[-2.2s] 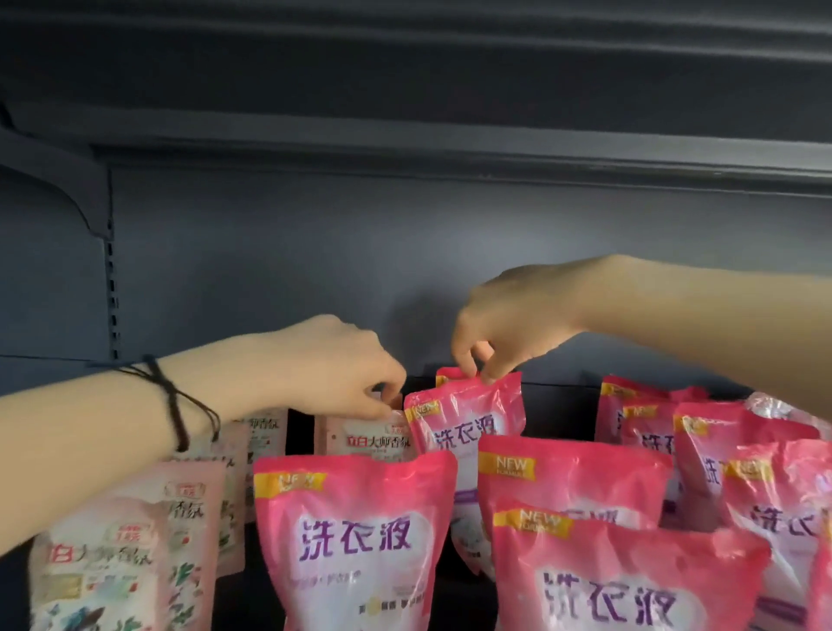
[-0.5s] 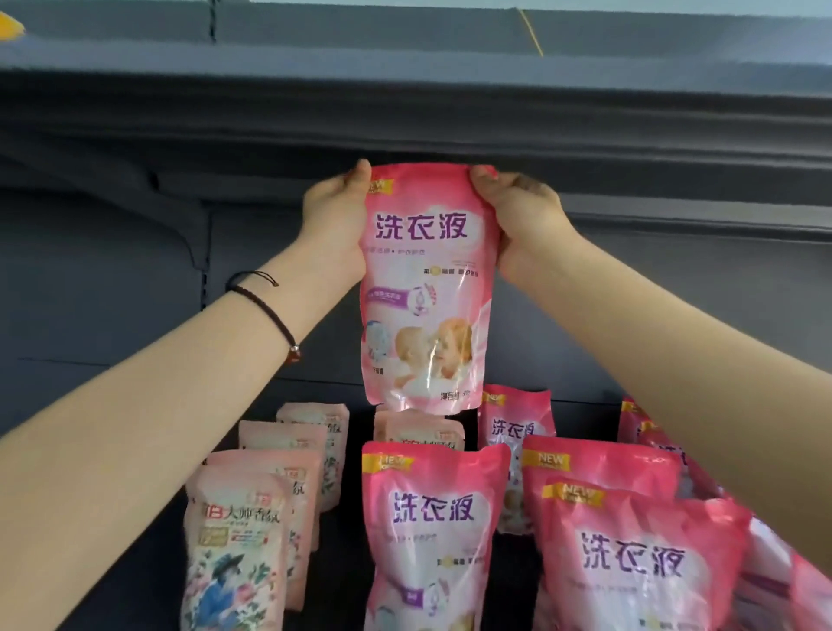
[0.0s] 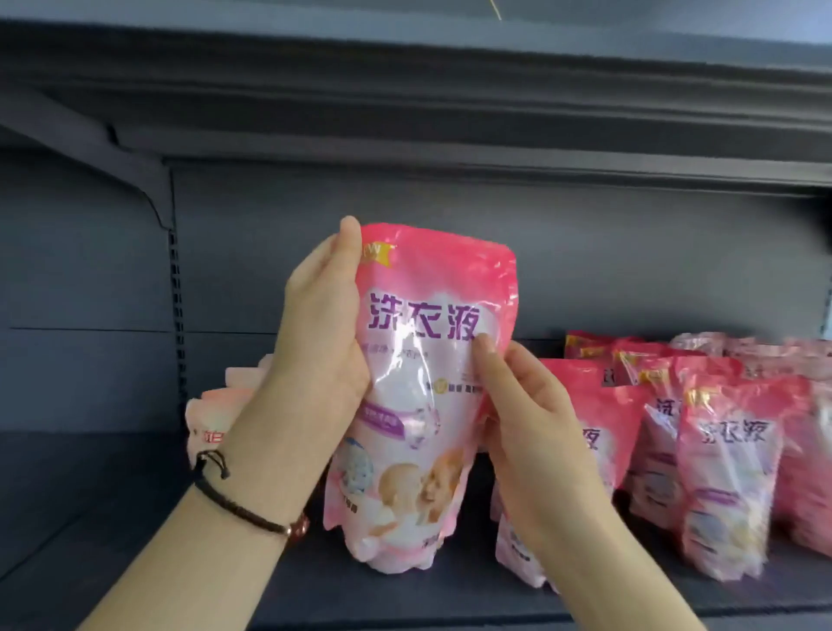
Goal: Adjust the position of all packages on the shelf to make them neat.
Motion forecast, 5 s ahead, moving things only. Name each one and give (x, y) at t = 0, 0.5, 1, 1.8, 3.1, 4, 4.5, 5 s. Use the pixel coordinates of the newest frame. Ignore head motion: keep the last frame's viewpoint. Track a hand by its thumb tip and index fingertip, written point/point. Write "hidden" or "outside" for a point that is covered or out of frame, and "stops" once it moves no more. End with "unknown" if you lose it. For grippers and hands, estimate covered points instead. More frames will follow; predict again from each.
bright pink detergent pouch: (416, 397) (599, 481) (621, 493) (604, 473) (574, 446) (559, 451) (569, 448) (577, 449)
left hand: (362, 211)/(389, 240) (502, 332)/(515, 366) (530, 421)/(517, 388) (541, 437)/(504, 398) (574, 477)/(533, 409) (530, 462)/(520, 440) (514, 405)/(513, 407) (509, 425)/(520, 416)
right hand: (472, 347)/(439, 358) (613, 434)/(598, 445) (625, 454)/(608, 481) (607, 439)/(602, 412) (573, 444)/(577, 414) (581, 441)/(578, 434) (595, 423)/(586, 430) (590, 431)/(600, 388)

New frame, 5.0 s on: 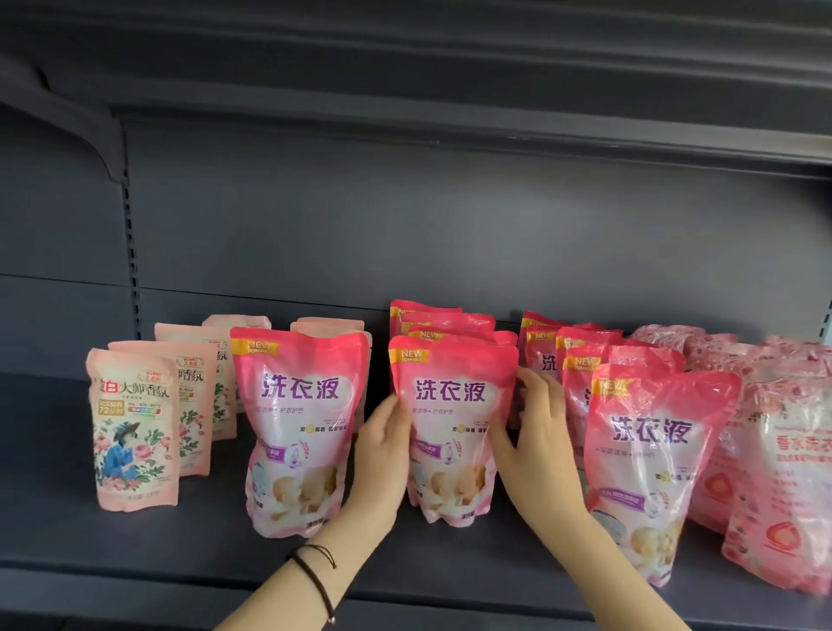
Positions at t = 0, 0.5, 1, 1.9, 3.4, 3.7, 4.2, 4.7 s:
bright pink detergent pouch: (452, 429) (422, 417) stops
bright pink detergent pouch: (299, 431) (299, 431) (299, 431) (401, 441) (477, 462) (465, 461) stops
pale pink floral pouch: (222, 380) (222, 380) (222, 380) (222, 380) (222, 380) (222, 380) (222, 380) (199, 341)
left hand: (411, 401)/(426, 393) (353, 456)/(336, 447) (239, 342)/(243, 308) (361, 315)/(372, 343) (435, 464)/(438, 446) (328, 448)/(332, 432) (130, 326)/(148, 327) (175, 327)/(186, 321)
right hand: (497, 414)/(515, 370) (472, 370)/(468, 354) (351, 335)/(334, 308) (461, 332)/(450, 346) (477, 483)/(500, 451) (426, 447)/(429, 438) (247, 345)/(262, 330) (216, 330)/(221, 333)

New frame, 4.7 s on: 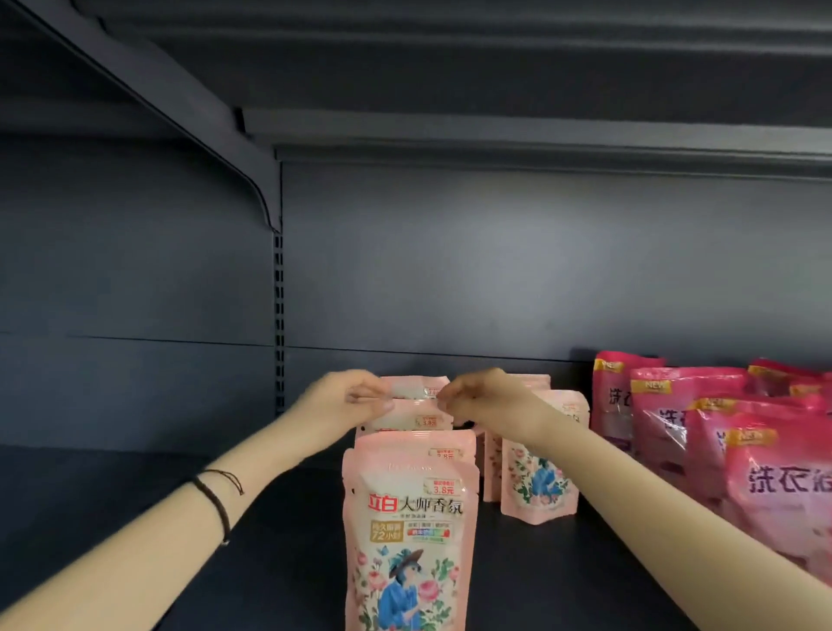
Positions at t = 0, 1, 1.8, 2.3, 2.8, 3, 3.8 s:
pale pink floral pouch: (419, 445) (419, 445) (413, 444) (536, 416) (609, 521) (584, 458) (584, 458)
pale pink floral pouch: (410, 416) (553, 478) (552, 413) stops
left hand: (390, 402)/(395, 393) (527, 410)/(527, 408) (384, 426)/(374, 440) (502, 332)/(506, 348) (556, 434)/(571, 444) (592, 414)/(582, 402) (375, 463)/(386, 460)
right hand: (437, 403)/(433, 404) (593, 410)/(586, 409) (442, 441)/(456, 445) (585, 346)/(576, 359) (641, 435)/(634, 445) (623, 434)/(625, 396) (454, 482)/(458, 503)

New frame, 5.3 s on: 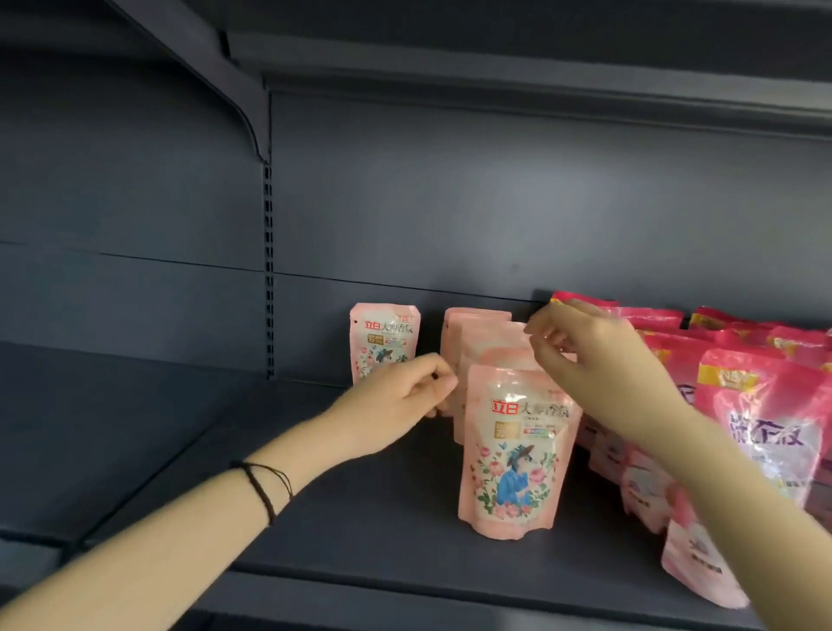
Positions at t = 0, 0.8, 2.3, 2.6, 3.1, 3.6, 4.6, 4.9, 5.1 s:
pale pink floral pouch: (383, 349) (383, 357) (528, 463) (526, 473) (516, 466) (502, 465) stops
left hand: (454, 380)/(459, 387) (362, 308)/(366, 297) (504, 378)/(506, 384) (502, 399)/(501, 394) (479, 407)/(492, 383) (473, 350)/(484, 341) (490, 347)/(475, 349) (478, 346)/(463, 349) (484, 324)/(463, 333)
right hand: (534, 338)/(524, 328) (409, 315)/(410, 301) (596, 382)/(585, 401) (595, 404)/(577, 414) (596, 417)/(580, 381) (594, 372)/(599, 349) (561, 364)/(586, 361) (552, 371)/(567, 365) (562, 334)/(558, 338)

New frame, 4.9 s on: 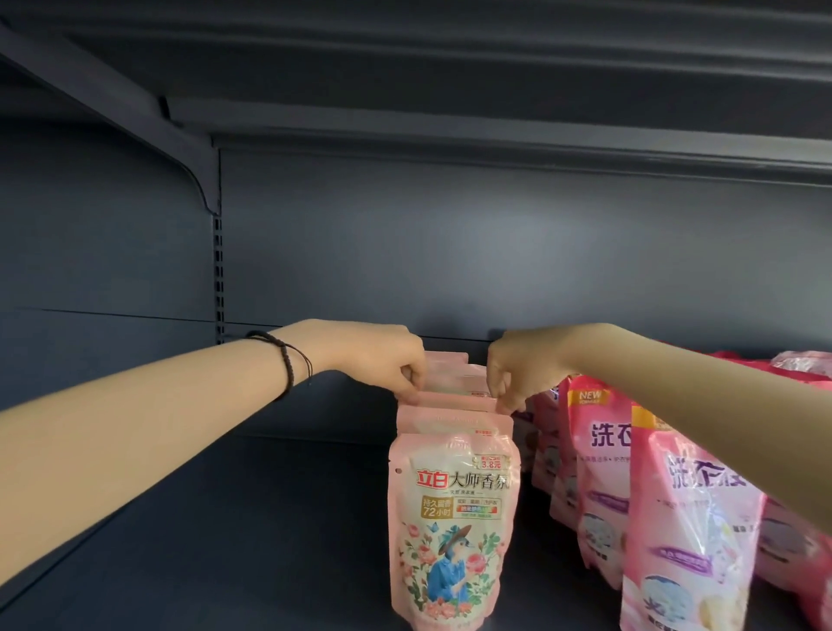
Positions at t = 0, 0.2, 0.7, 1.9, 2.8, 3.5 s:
pale pink floral pouch: (455, 384) (451, 386) (455, 391) (443, 385) stops
left hand: (423, 396)/(410, 399) (428, 372)/(408, 383) (423, 357)/(420, 354) (412, 372)/(408, 377) (389, 453)/(413, 454) (410, 470)/(421, 470)
right hand: (499, 419)/(514, 411) (508, 380)/(505, 383) (478, 372)/(485, 369) (475, 382)/(483, 381) (497, 471)/(490, 463) (492, 492)/(487, 495)

